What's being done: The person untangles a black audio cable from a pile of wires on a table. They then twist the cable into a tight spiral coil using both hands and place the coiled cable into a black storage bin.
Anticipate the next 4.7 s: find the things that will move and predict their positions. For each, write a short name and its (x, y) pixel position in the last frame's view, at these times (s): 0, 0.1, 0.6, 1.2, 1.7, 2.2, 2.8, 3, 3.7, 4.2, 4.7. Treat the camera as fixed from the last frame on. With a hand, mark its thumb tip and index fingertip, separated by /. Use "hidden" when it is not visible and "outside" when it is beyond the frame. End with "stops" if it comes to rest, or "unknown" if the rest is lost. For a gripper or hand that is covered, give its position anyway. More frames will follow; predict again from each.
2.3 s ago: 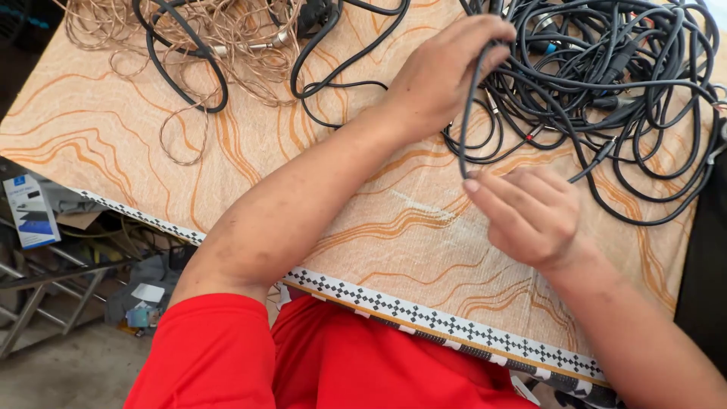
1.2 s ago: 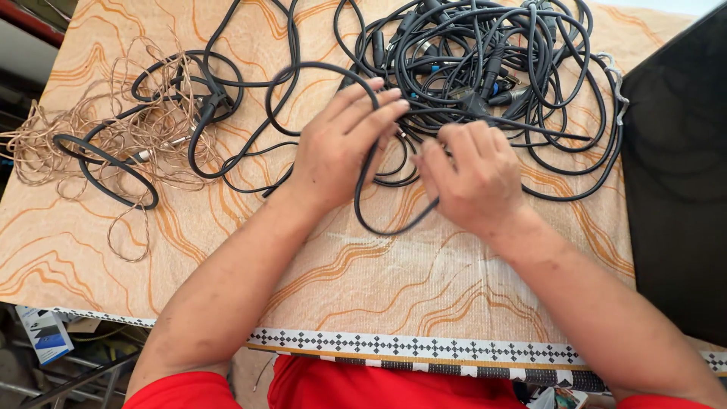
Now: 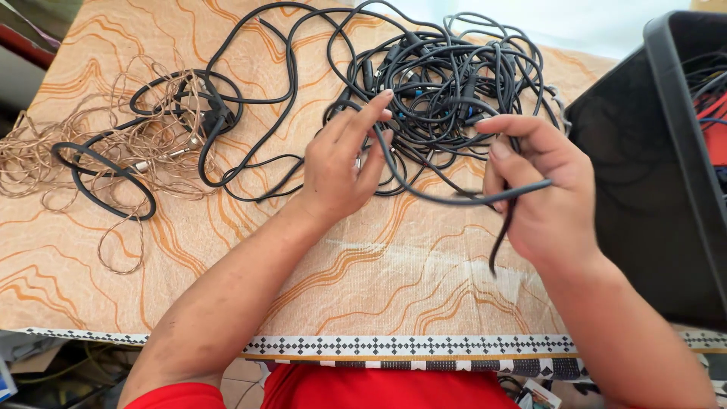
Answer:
black audio cable with gold jack plug: (437, 199) (454, 170) (462, 119) (422, 113) (459, 179) (453, 102) (459, 121) (451, 181) (449, 232) (451, 214) (447, 220)
left hand: (386, 136)/(389, 90) (394, 142)/(390, 93) (407, 148)/(428, 145) (307, 89)/(343, 114) (439, 211)/(434, 235) (280, 62)/(295, 88) (226, 64)/(253, 70) (296, 74)/(318, 81) (426, 230)/(428, 234) (409, 185)/(419, 177) (424, 212)/(436, 192)
right hand: (497, 147)/(483, 132) (504, 165)/(496, 139) (467, 160)/(463, 112) (517, 91)/(505, 60) (417, 154)/(448, 75) (498, 119)/(504, 104) (505, 140)/(526, 143) (471, 187)/(484, 189) (449, 236)/(451, 239) (464, 218)/(458, 236) (453, 223)/(450, 234)

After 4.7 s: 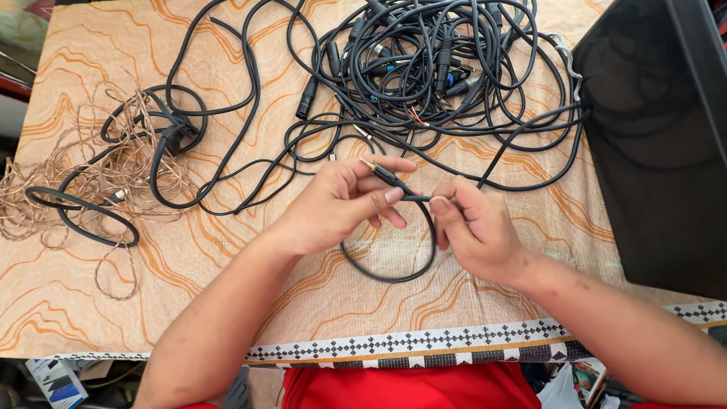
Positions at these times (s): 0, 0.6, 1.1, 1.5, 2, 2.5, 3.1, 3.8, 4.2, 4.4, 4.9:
black audio cable with gold jack plug: (427, 200) (427, 203) (426, 203) (428, 182) (418, 189) (413, 187) (416, 168) (414, 184) (412, 182) (416, 188) (432, 191)
left hand: (398, 197)/(412, 170) (405, 203)/(417, 174) (405, 200)/(414, 180) (397, 190)/(405, 168) (392, 198)/(403, 173) (393, 194)/(396, 167) (392, 193)/(393, 162) (391, 190)/(390, 169) stops
right hand: (435, 201)/(436, 213) (428, 192)/(431, 184) (421, 195)/(426, 186) (434, 179)/(437, 167) (425, 180)/(420, 164) (405, 208)/(405, 160) (421, 198)/(402, 168) (421, 199)/(407, 161) (430, 196)/(410, 169) (427, 192)/(413, 171) (422, 194)/(426, 171)

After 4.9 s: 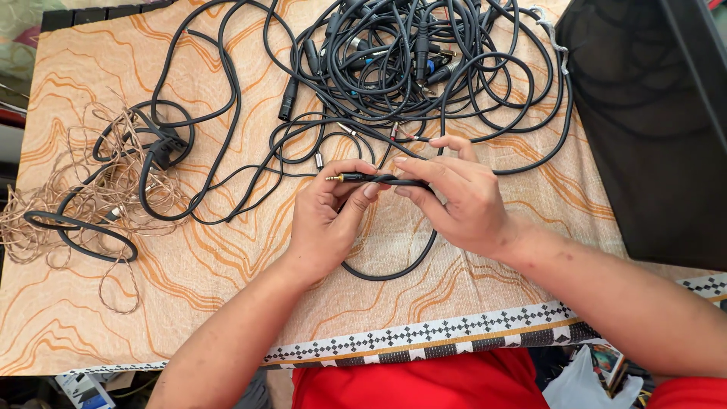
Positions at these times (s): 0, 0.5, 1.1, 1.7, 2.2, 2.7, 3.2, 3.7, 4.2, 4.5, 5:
black audio cable with gold jack plug: (411, 183) (390, 193) (400, 191) (410, 174) (402, 161) (402, 158) (400, 163) (407, 160) (406, 165) (405, 180) (407, 178)
left hand: (374, 189)/(371, 171) (359, 177)/(361, 168) (352, 171)/(354, 164) (361, 181)/(359, 165) (328, 155)/(325, 144) (313, 150)/(311, 137) (297, 141)/(290, 120) (289, 138)/(280, 118) (325, 159)/(326, 141) (360, 184)/(364, 159) (355, 180)/(361, 168)
right hand: (402, 188)/(400, 164) (398, 201)/(397, 200) (395, 212)/(407, 211) (421, 189)/(421, 196) (430, 172)/(432, 176) (457, 138)/(465, 133) (450, 161)/(449, 139) (474, 168)/(490, 116) (416, 204)/(431, 126) (414, 191)/(411, 170) (420, 188)/(412, 169)

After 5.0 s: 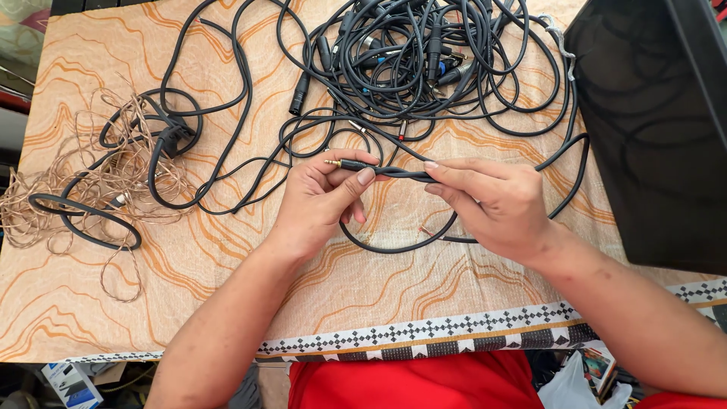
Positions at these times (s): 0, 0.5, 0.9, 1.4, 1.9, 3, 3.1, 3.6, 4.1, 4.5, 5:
black audio cable with gold jack plug: (423, 176) (431, 173) (434, 172) (438, 165) (437, 169) (431, 182) (432, 185) (432, 187) (432, 186) (425, 192) (423, 179)
left hand: (370, 175)/(376, 164) (369, 179)/(379, 167) (367, 174)/(379, 163) (354, 167)/(361, 157) (365, 179)/(371, 161) (376, 193)/(383, 173) (377, 194)/(387, 177) (369, 177)/(386, 157) (376, 185)/(396, 153) (384, 194)/(403, 183) (367, 178)/(392, 178)
right hand: (436, 186)/(431, 167) (446, 182)/(449, 168) (452, 179)/(455, 168) (454, 173)/(461, 161) (452, 173)/(454, 162) (450, 187)/(433, 155) (446, 190)/(426, 177) (441, 192)/(433, 181) (438, 190)/(429, 179) (432, 196)/(428, 181) (424, 187)/(429, 166)

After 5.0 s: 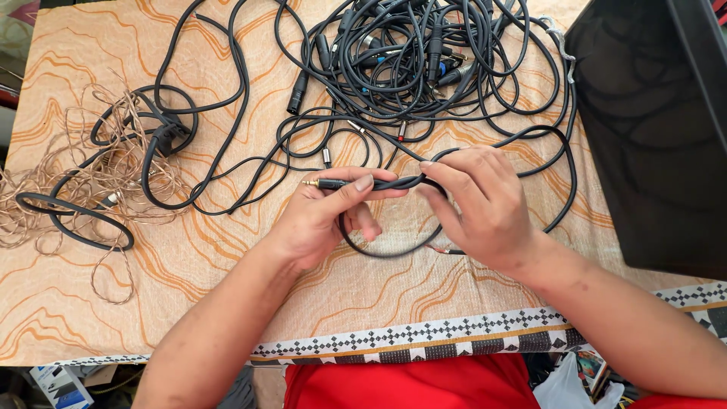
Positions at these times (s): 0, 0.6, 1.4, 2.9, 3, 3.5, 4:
black audio cable with gold jack plug: (420, 180) (424, 175) (418, 188) (430, 185) (437, 178) (435, 167) (403, 151)
left hand: (364, 178)/(390, 178) (368, 183)/(384, 172) (359, 170)/(373, 162) (354, 173)/(365, 164) (352, 171)/(365, 162) (337, 153)/(345, 153) (297, 132)/(299, 138)
right hand: (422, 187)/(426, 166) (436, 180)/(433, 157) (431, 211)/(419, 204) (474, 168)/(455, 169) (484, 155)/(460, 158) (483, 169)/(459, 149) (464, 161)/(476, 135)

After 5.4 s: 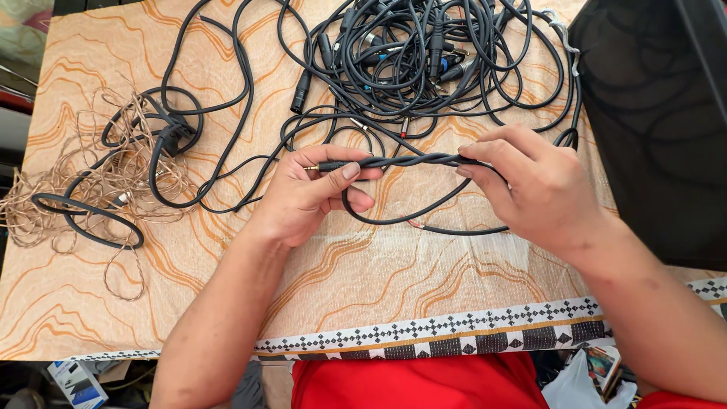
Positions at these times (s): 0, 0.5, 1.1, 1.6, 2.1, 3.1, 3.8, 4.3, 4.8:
black audio cable with gold jack plug: (443, 160) (441, 162) (437, 160) (440, 176) (425, 185) (421, 197) (421, 190) (441, 162) (441, 160)
left hand: (352, 170)/(365, 156) (360, 176)/(363, 153) (355, 170)/(357, 145) (373, 230)/(375, 214) (394, 233)/(387, 181) (396, 213)/(407, 205) (386, 193)/(413, 203) (378, 184)/(394, 194) (351, 157)/(377, 162)
right hand: (465, 168)/(469, 155) (459, 174)/(461, 159) (458, 174)/(464, 161) (465, 178)/(456, 165) (442, 196)/(438, 180) (420, 220)/(427, 175) (440, 186)/(422, 164) (459, 171)/(464, 127) (459, 187)/(442, 178)

